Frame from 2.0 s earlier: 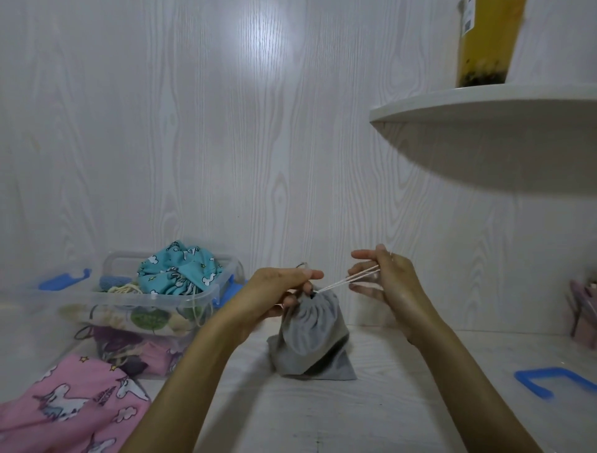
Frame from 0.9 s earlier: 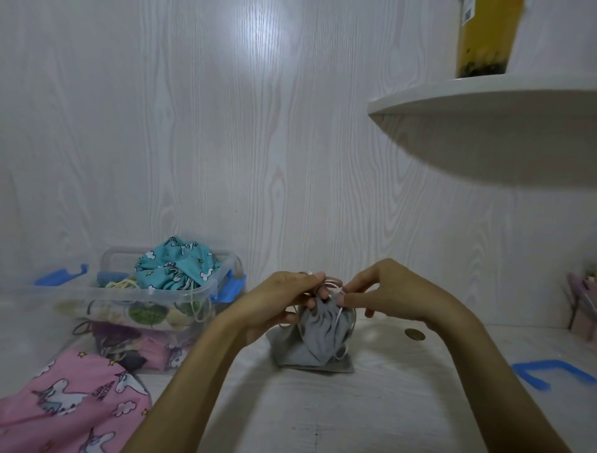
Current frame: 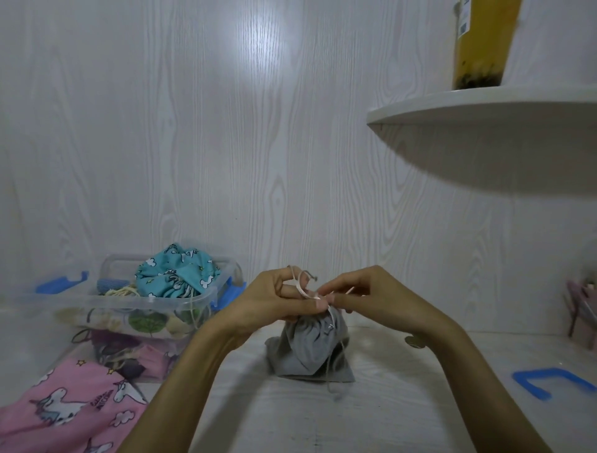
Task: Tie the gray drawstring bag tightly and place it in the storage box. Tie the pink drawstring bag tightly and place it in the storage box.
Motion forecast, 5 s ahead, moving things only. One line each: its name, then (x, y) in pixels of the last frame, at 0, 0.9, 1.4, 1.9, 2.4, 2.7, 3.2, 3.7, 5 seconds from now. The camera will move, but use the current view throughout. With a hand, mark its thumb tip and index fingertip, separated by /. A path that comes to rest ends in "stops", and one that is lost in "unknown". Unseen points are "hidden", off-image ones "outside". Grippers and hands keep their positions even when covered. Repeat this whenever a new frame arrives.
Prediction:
gray drawstring bag: (312, 346) (311, 350) (310, 350) (315, 343) (316, 354) (320, 362) (312, 363) (301, 373) (123, 284)
left hand: (326, 307)/(312, 292) (321, 283)/(323, 272) (325, 278)/(317, 278) (313, 282)/(312, 282) (308, 313)/(302, 312) (294, 346)/(298, 347) (283, 387)/(288, 370) (277, 374)/(266, 308) (98, 263)/(116, 276)
right hand: (324, 299)/(312, 295) (323, 293)/(319, 294) (322, 285)/(311, 284) (343, 283)/(342, 282) (331, 303)/(336, 304) (331, 340)/(328, 344) (304, 363)/(327, 342) (294, 377)/(301, 366) (155, 268)/(137, 261)

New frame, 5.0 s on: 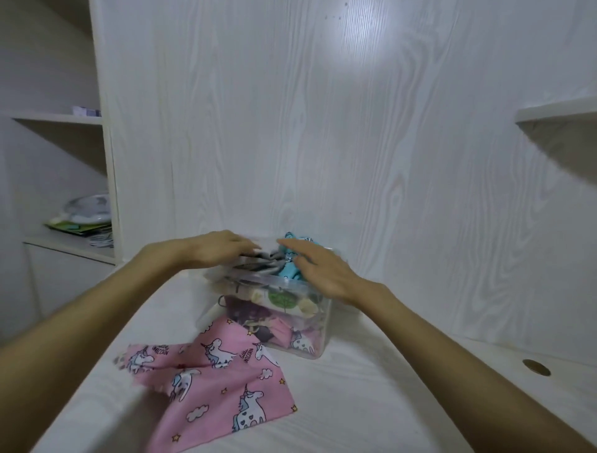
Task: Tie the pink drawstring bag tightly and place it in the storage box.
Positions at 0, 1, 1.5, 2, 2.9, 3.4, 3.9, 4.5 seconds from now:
pink unicorn drawstring bag: (216, 383) (246, 422) (447, 385) (493, 355) (439, 345) (447, 349) (447, 348) (443, 401)
left hand: (250, 245)/(257, 256) outside (388, 425)/(407, 384) (398, 351)/(389, 336) (430, 317)/(420, 320) (416, 337)/(428, 327) (441, 281)/(416, 329) (376, 334)/(386, 360)
right hand: (295, 255)/(278, 246) (294, 425)/(298, 429) (505, 397)/(491, 403) (447, 360)/(446, 331) (478, 333)/(459, 288) (493, 288)/(484, 280) (502, 290)/(497, 284) (548, 379)/(549, 421)

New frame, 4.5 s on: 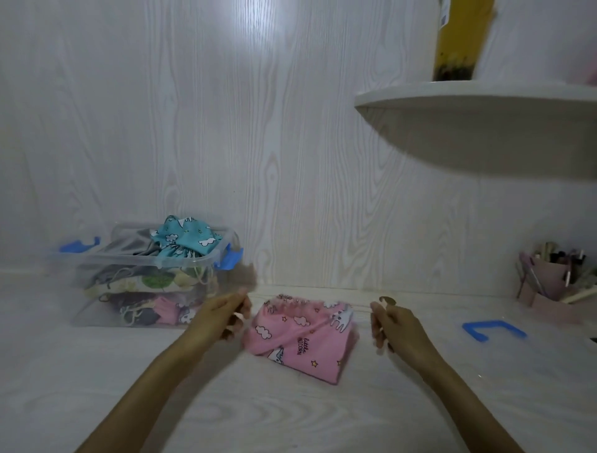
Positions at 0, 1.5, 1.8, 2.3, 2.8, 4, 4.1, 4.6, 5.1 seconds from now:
pink unicorn drawstring bag: (303, 336) (310, 276) (318, 280) (323, 293) (316, 297) (324, 306) (324, 307) (328, 304) (325, 299)
left hand: (245, 293)/(251, 312) (281, 220)/(285, 225) (285, 226)/(284, 231) (290, 260)/(284, 250) (288, 252)/(297, 264) (334, 278)/(342, 292) (335, 279)/(334, 297) (323, 261)/(328, 284) (308, 256)/(315, 257)
right hand: (372, 303)/(370, 332) (318, 218)/(310, 219) (327, 225)/(327, 235) (324, 244)/(332, 261) (304, 261)/(307, 277) (333, 225)/(340, 250) (332, 223)/(329, 244) (316, 257)/(324, 284) (349, 246)/(345, 251)

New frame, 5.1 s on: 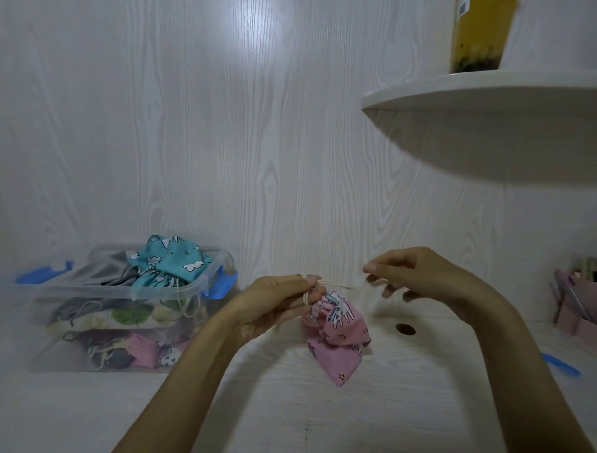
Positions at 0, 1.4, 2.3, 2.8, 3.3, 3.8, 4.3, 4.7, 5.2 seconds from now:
pink unicorn drawstring bag: (337, 336) (324, 330) (332, 331) (335, 330) (326, 325) (321, 325) (331, 346) (338, 352) (339, 347)
left hand: (314, 281)/(323, 282) (317, 272)/(314, 267) (308, 274)/(313, 267) (310, 272)/(317, 267) (293, 252)/(303, 252) (297, 247)/(316, 248) (317, 300)/(328, 308) (335, 314)/(353, 330) (327, 293)/(345, 314)
right hand: (365, 269)/(360, 275) (319, 270)/(309, 289) (343, 278)/(338, 288) (352, 252)/(357, 270) (362, 239)/(373, 256) (334, 258)/(348, 275) (335, 256)/(328, 276) (347, 247)/(362, 269) (327, 305)/(311, 296)

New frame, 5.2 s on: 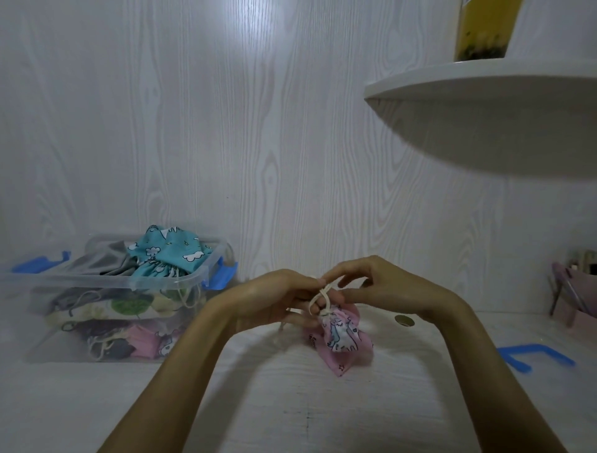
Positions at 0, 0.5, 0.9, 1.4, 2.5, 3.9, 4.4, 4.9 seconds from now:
pink unicorn drawstring bag: (340, 336) (335, 328) (329, 325) (333, 324) (330, 317) (319, 296) (145, 186) (121, 256)
left hand: (329, 283)/(347, 304) (320, 270)/(332, 274) (314, 267)/(316, 262) (309, 272)/(305, 266) (283, 250)/(288, 251) (293, 273)/(296, 273) (116, 158)/(123, 154) (101, 218)/(120, 226)
right hand: (328, 295)/(313, 287) (341, 244)/(348, 270) (333, 288)/(336, 317) (314, 272)/(313, 272) (334, 263)/(333, 270) (330, 274)/(315, 261) (165, 161)/(171, 157) (137, 255)/(141, 228)

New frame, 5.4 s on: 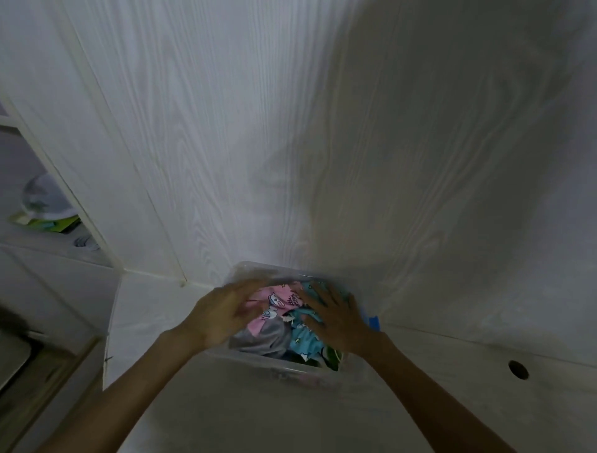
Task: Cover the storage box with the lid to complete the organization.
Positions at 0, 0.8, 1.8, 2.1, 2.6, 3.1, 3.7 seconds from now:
pink unicorn drawstring bag: (273, 304) (257, 293) stops
clear lid with blue handle: outside outside outside (553, 416) (328, 317) (291, 311) (292, 312)
left hand: (264, 302)/(276, 281) (481, 353)/(489, 353) (556, 419)/(514, 387) (484, 378)/(463, 345) (264, 291)/(245, 277) (232, 289)/(223, 277) (232, 291)/(221, 309)
right hand: (298, 314)/(299, 286) (566, 398)/(564, 396) outside outside (400, 323)/(407, 317) (357, 314)/(374, 339) (354, 314)/(367, 335)

